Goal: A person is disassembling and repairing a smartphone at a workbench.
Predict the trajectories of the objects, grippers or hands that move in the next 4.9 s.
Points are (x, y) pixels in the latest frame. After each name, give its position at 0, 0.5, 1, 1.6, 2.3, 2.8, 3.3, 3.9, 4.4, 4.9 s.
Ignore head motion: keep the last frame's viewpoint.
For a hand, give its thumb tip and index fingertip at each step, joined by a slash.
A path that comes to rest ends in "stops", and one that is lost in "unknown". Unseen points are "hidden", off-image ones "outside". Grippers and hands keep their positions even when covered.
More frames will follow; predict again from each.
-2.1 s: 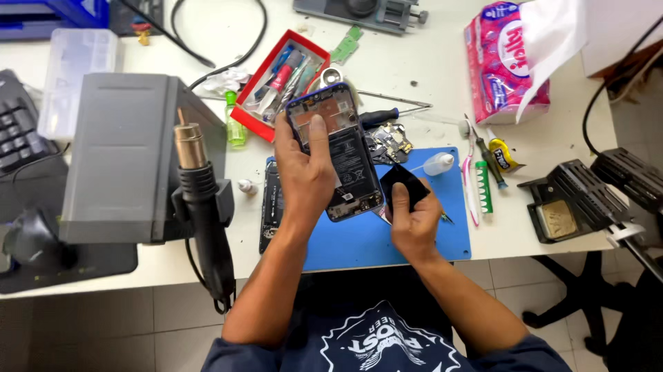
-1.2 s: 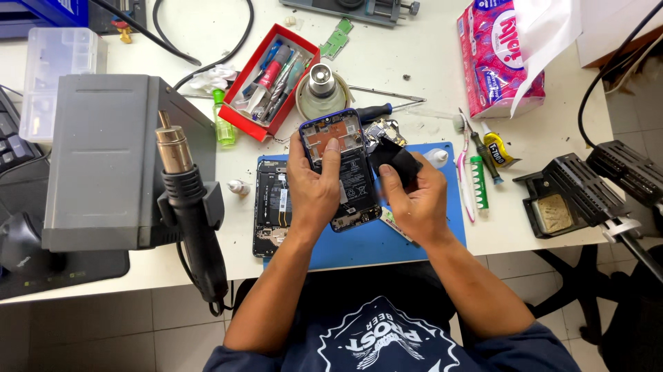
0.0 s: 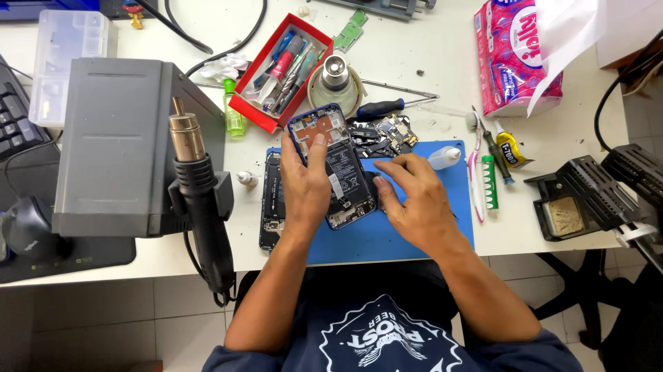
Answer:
opened blue-edged phone with battery: (331, 165) (344, 171) (355, 161) (356, 159) (338, 162) (300, 158) (300, 153) (331, 164) (370, 183) (370, 183)
black playing card: (381, 188) (377, 166) (377, 167) (377, 164) (394, 165) (363, 183) (366, 184) (394, 166) (397, 157) (385, 158)
left hand: (317, 135)/(306, 118) (341, 154)/(333, 144) (349, 155)/(340, 138) (353, 155)/(341, 137) (326, 144)/(315, 129) (293, 144)/(274, 126) (290, 141)/(274, 125) (313, 141)/(303, 124) (353, 147)/(360, 127) (360, 146)/(364, 157)
right hand: (376, 177)/(368, 165) (367, 164)/(367, 151) (369, 156)/(369, 154) (382, 151)/(375, 156) (390, 153)/(386, 154) (360, 164)/(357, 148) (360, 195)/(375, 173) (385, 165)/(386, 165) (405, 156)/(395, 140) (392, 174)/(402, 134)

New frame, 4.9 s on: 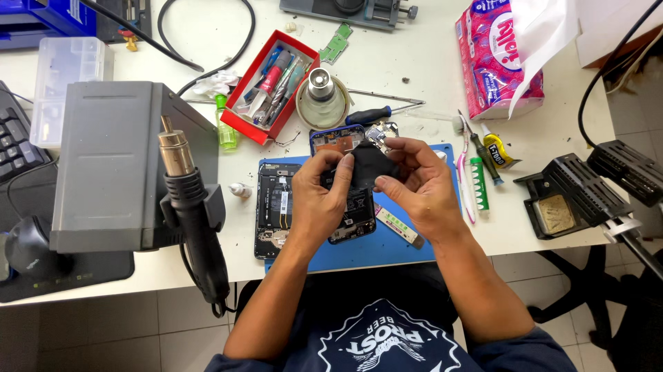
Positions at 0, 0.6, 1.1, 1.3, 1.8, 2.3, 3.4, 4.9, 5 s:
opened blue-edged phone with battery: (345, 184) (345, 184) (345, 184) (345, 184) (345, 184) (339, 184) (341, 189) (333, 176) (335, 176)
black playing card: (372, 165) (378, 164) (373, 152) (380, 158) (414, 159) (396, 169) (387, 178) stops
left hand: (347, 155)/(352, 165) (352, 159)/(354, 174) (359, 159)/(364, 176) (357, 161)/(367, 176) (344, 154)/(360, 161) (335, 149)/(349, 154) (327, 163)/(323, 131) (311, 153)/(344, 147) (309, 156)/(332, 149)
right hand: (380, 181)/(388, 141) (397, 160)/(405, 150) (371, 174)/(374, 183) (366, 177)/(392, 129) (395, 163)/(406, 164) (384, 163)/(387, 167) (370, 179)/(374, 187) (368, 169)/(378, 192) (370, 170)/(377, 195)

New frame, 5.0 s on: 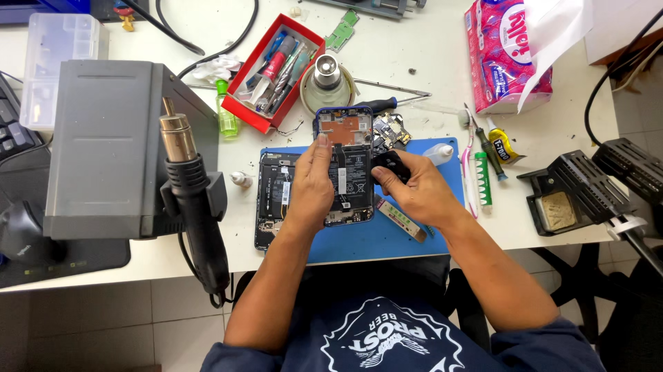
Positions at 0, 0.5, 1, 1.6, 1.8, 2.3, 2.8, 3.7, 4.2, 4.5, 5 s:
black playing card: (390, 166) (390, 170) (387, 176) (387, 176) (385, 176) (386, 153) (386, 148) (381, 151) stops
clear squeeze bottle with needle tip: (439, 154) (439, 154) (439, 154) (439, 154) (439, 154) (439, 154) (422, 185) (399, 189) (399, 188) (399, 189) (417, 178)
left hand: (313, 145)/(336, 139) (334, 144)/(357, 132) (332, 150)/(357, 139) (329, 149)/(357, 140) (329, 150)/(359, 146) (311, 143)/(341, 137) (309, 146)/(335, 136) stops
right hand: (375, 162)/(382, 188) (376, 170)/(384, 194) (370, 176)/(382, 199) (371, 174)/(382, 197) (371, 176)/(380, 199) (441, 171)/(467, 137) (412, 196)/(421, 168) (386, 194)/(398, 175) (385, 194)/(397, 175) (385, 194)/(397, 176) (410, 189)/(411, 160)

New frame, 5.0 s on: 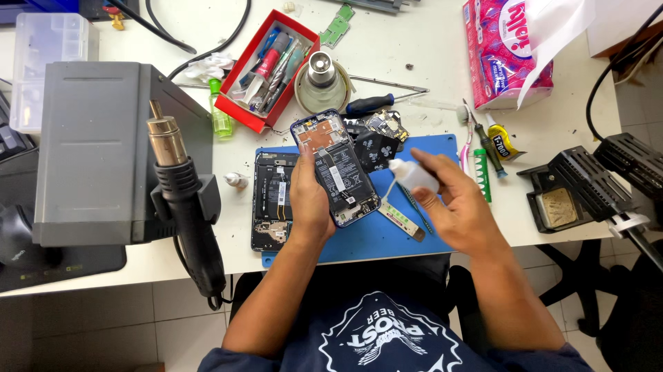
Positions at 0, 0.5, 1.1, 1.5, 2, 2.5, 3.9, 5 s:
opened blue-edged phone with battery: (335, 168) (327, 157) (333, 170) (329, 182) (326, 177) (330, 183) (339, 156) (335, 174)
black playing card: (375, 150) (368, 137) (386, 165) (384, 178) (377, 180) (376, 183) (402, 172) (383, 187)
clear squeeze bottle with needle tip: (415, 177) (443, 149) (431, 154) stops
left hand: (301, 144)/(333, 139) (298, 141)/(332, 139) (299, 150)/(333, 149) (307, 167)/(335, 152) (301, 152)/(336, 152) (310, 151)/(341, 166) (305, 133)/(342, 135) (312, 157)/(336, 182)
right hand: (408, 188)/(409, 159) (435, 154)/(448, 138) (425, 189)/(451, 158) (369, 187)/(367, 194) (364, 176)/(364, 191) (362, 179)/(368, 197) (394, 167)/(391, 174) (374, 177)/(372, 173)

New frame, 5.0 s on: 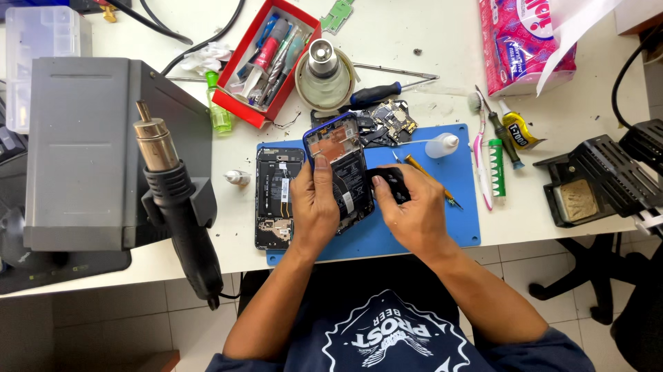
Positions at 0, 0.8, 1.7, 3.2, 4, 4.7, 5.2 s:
left hand: (314, 155)/(340, 180) (317, 157)/(344, 165) (315, 158)/(336, 149) (302, 154)/(314, 134) (335, 165)/(303, 139) (337, 173)/(320, 152) (369, 182)/(387, 190)
right hand: (380, 174)/(378, 169) (374, 175)/(378, 179) (370, 174)/(372, 184) (389, 180)/(388, 193) (367, 241)/(368, 175) (364, 261)/(357, 187) (353, 256)/(355, 198)

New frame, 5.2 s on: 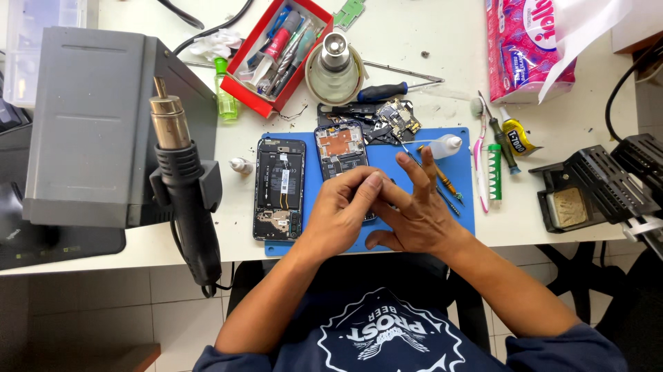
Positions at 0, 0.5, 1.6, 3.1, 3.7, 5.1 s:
opened blue-edged phone with battery: (345, 175) (345, 175) (345, 175) (349, 176) (353, 179) (360, 201)
black playing card: hidden hidden hidden (384, 196) (391, 199) (405, 197)
left hand: (378, 175)/(395, 184) (397, 182)/(394, 186) (402, 195)/(401, 176) (353, 159)/(351, 135) (357, 144)/(340, 119) (401, 251)/(363, 176)
right hand: (355, 249)/(360, 192) (360, 230)/(363, 186) (369, 222)/(368, 183) (365, 210)/(375, 179) (384, 198)/(391, 200) (394, 208)/(393, 206)

